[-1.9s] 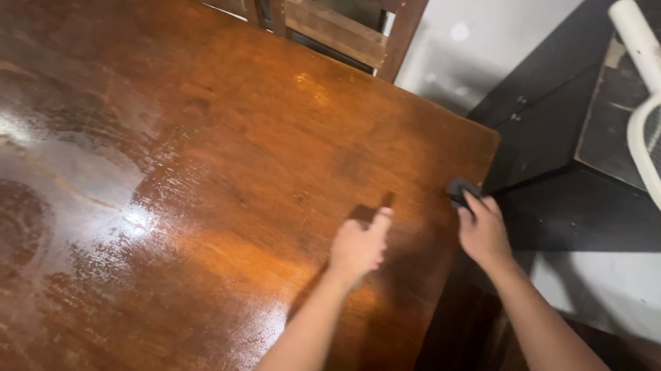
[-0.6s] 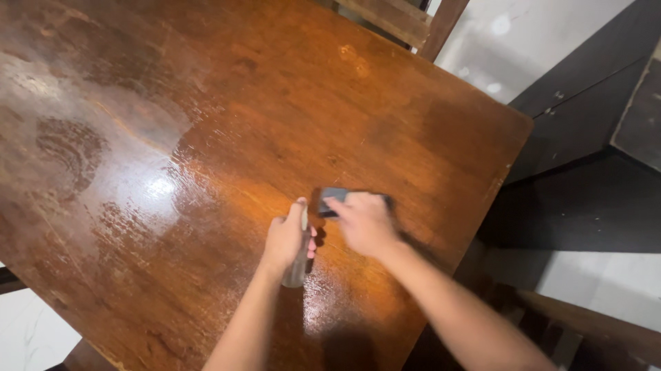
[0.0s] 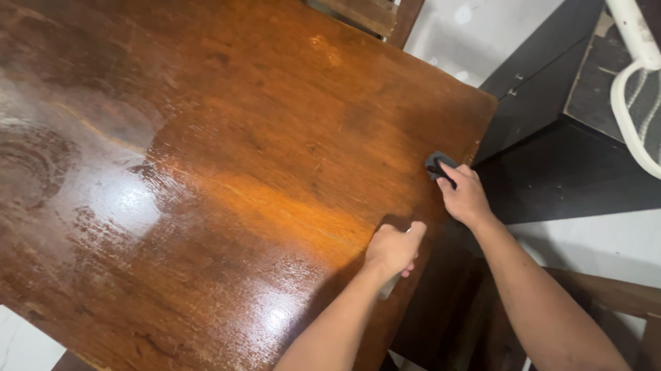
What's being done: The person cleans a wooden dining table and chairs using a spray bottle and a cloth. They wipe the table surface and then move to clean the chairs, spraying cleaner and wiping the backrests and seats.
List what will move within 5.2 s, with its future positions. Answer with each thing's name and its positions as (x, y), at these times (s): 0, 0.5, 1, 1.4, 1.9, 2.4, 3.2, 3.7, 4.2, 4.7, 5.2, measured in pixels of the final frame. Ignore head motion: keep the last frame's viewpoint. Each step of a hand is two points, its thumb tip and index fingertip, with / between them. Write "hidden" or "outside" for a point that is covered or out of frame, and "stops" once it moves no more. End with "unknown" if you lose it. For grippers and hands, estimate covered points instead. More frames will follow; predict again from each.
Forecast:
dark gray cloth with yellow lining: (441, 168) (408, 192) (361, 250) (273, 244) (326, 357) outside outside outside (312, 326) outside outside
small clear spray bottle: (393, 276) (310, 255) (230, 335) outside outside outside outside outside outside outside outside
left hand: (418, 221)/(413, 251) (314, 194)/(322, 221) (225, 277)/(244, 311) (233, 331)/(248, 365) outside outside outside outside outside outside outside
right hand: (441, 180)/(442, 164) (399, 204)/(403, 186) (370, 266)/(377, 268) (271, 251)/(270, 235) (329, 367)/(325, 339) outside outside outside (310, 335)/(319, 300) outside outside

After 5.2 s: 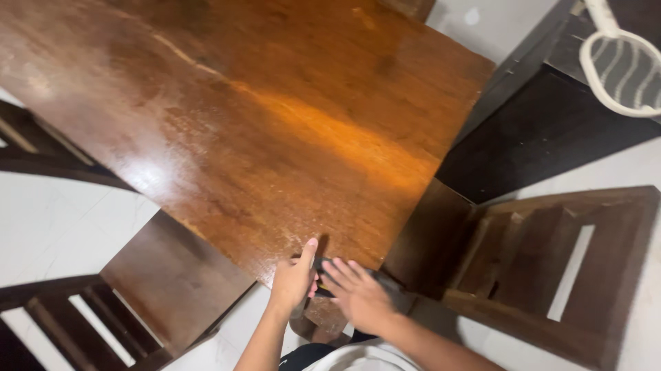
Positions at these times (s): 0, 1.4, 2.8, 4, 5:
dark gray cloth with yellow lining: (328, 273) (425, 86) (287, 201) (305, 203) (542, 325)
small clear spray bottle: (307, 289) (358, 176) (279, 295) (468, 314) outside
left hand: (313, 240)/(316, 276) (359, 149)/(360, 181) (267, 255)/(288, 278) (312, 214)/(312, 205) (529, 265)/(547, 301)
right hand: (333, 295)/(327, 267) (426, 102)/(431, 85) (293, 239)/(285, 208) (505, 293)/(462, 297) outside

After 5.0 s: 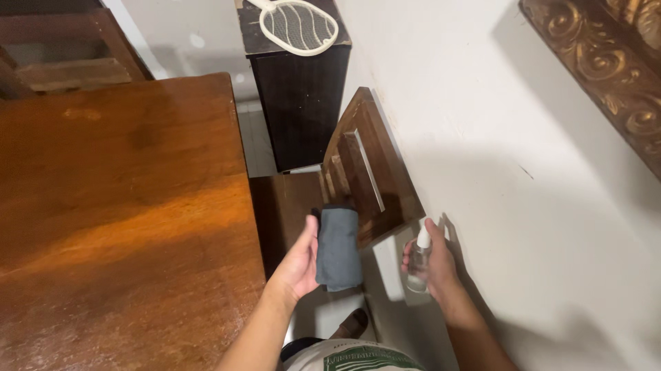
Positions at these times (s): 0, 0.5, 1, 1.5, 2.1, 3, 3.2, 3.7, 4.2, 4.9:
dark gray cloth with yellow lining: (339, 248) (353, 238) (363, 183) (361, 169) (360, 160) (339, 121) (329, 104) (337, 75) (372, 107) (409, 208)
small clear spray bottle: (419, 260) (420, 258) (416, 238) (406, 238) (407, 229) (394, 151) (387, 113) (383, 99) (399, 155) (424, 249)
left hand: (310, 216)/(345, 223) (341, 214)/(354, 215) (361, 181)/(361, 179) (360, 169)/(362, 174) (359, 160)/(361, 161) (338, 122)/(339, 124) (327, 104)/(333, 115) (339, 76)/(342, 79) (380, 118)/(384, 105) (422, 229)/(425, 204)
right hand: (431, 221)/(410, 250) (429, 216)/(411, 244) (427, 211)/(410, 232) (436, 212)/(403, 227) (422, 201)/(406, 218) (385, 133)/(388, 161) (377, 91)/(382, 112) (374, 80)/(381, 105) (397, 133)/(394, 166) (428, 225)/(420, 243)

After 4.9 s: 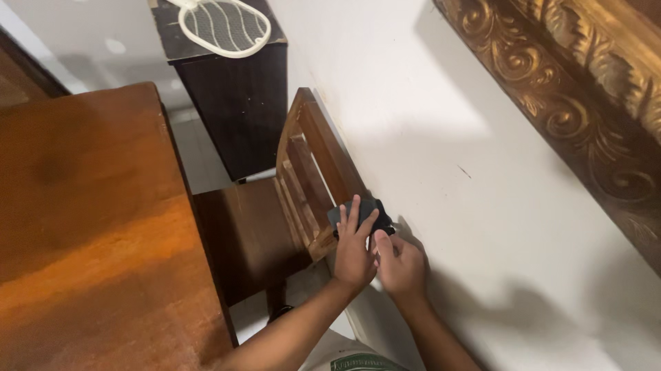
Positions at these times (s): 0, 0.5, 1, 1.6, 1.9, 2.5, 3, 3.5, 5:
dark gray cloth with yellow lining: (362, 216) (360, 184) (319, 97) (315, 84) (316, 105) (347, 184) (347, 214) (323, 225) (343, 228)
small clear spray bottle: (380, 260) (368, 210) (357, 163) (344, 149) (354, 163) (374, 244) (378, 274) (370, 251) (374, 272)
left hand: (377, 237)/(377, 211) (361, 189)/(363, 170) (319, 99)/(322, 87) (314, 83)/(313, 71) (322, 114)/(320, 93) (353, 194)/(356, 173) (342, 213)/(348, 200) (315, 220)/(321, 209) (343, 245)/(338, 213)
right hand: (381, 234)/(376, 253) (367, 193)/(363, 214) (343, 143)/(348, 168) (334, 125)/(337, 157) (345, 137)/(343, 171) (376, 217)/(370, 247) (388, 233)/(373, 259) (360, 237)/(364, 252) (365, 256)/(363, 274)

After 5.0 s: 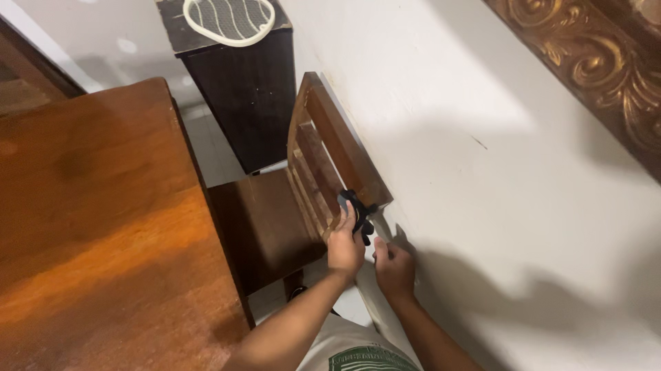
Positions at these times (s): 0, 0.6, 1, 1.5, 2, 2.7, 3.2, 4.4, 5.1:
dark gray cloth with yellow lining: (354, 212) (385, 214) (303, 225) (279, 214) (255, 199) (237, 160) (257, 126) (296, 95) (318, 155)
small clear spray bottle: (388, 256) (378, 266) (346, 266) (310, 226) (299, 188) (282, 146) hidden hidden hidden
left hand: (356, 229)/(349, 197) (367, 236)/(382, 211) (291, 217)/(303, 213) (277, 211)/(283, 208) (252, 198)/(256, 194) (235, 162)/(240, 158) (252, 124)/(257, 121) (294, 116)/(292, 95) (313, 179)/(324, 155)
right hand: (378, 240)/(377, 258) (384, 245)/(374, 262) (355, 230)/(342, 248) (343, 205)/(318, 214) (334, 177)/(309, 178) (312, 129)/(289, 134) (273, 80)/(299, 107) (287, 74)/(305, 96) (307, 114)/(328, 139)

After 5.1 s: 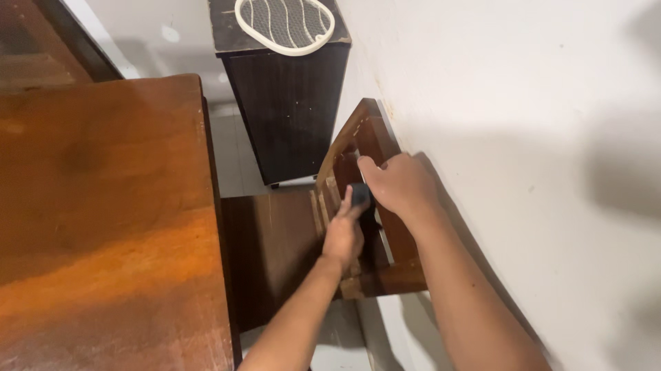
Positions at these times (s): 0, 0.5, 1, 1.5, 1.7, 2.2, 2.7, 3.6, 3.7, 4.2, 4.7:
dark gray cloth with yellow lining: (360, 201) (378, 258) (367, 294) (340, 298) (338, 298) (335, 299) (360, 278) (300, 268) (296, 268) (282, 252) (274, 235)
small clear spray bottle: hidden hidden (399, 336) (378, 324) (381, 323) (372, 316) (377, 316) (327, 302) (326, 290) (317, 253) (309, 213)
left hand: (349, 229)/(368, 203) (363, 288)/(382, 265) (362, 308)/(368, 283) (334, 298)/(335, 283) (331, 299)/(334, 283) (329, 300)/(331, 282) (358, 297)/(355, 276) (299, 274)/(296, 262) (297, 274)/(295, 263) (281, 258)/(281, 246) (272, 238)/(271, 228)
right hand: (364, 161)/(385, 197) (394, 212)/(411, 248) (405, 314)/(391, 332) (382, 301)/(374, 321) (375, 308)/(369, 325) (363, 306)/(365, 311) (369, 306)/(372, 315) (357, 273)/(335, 283) (356, 264)/(334, 273) (348, 245)/(332, 244) (336, 205)/(324, 204)

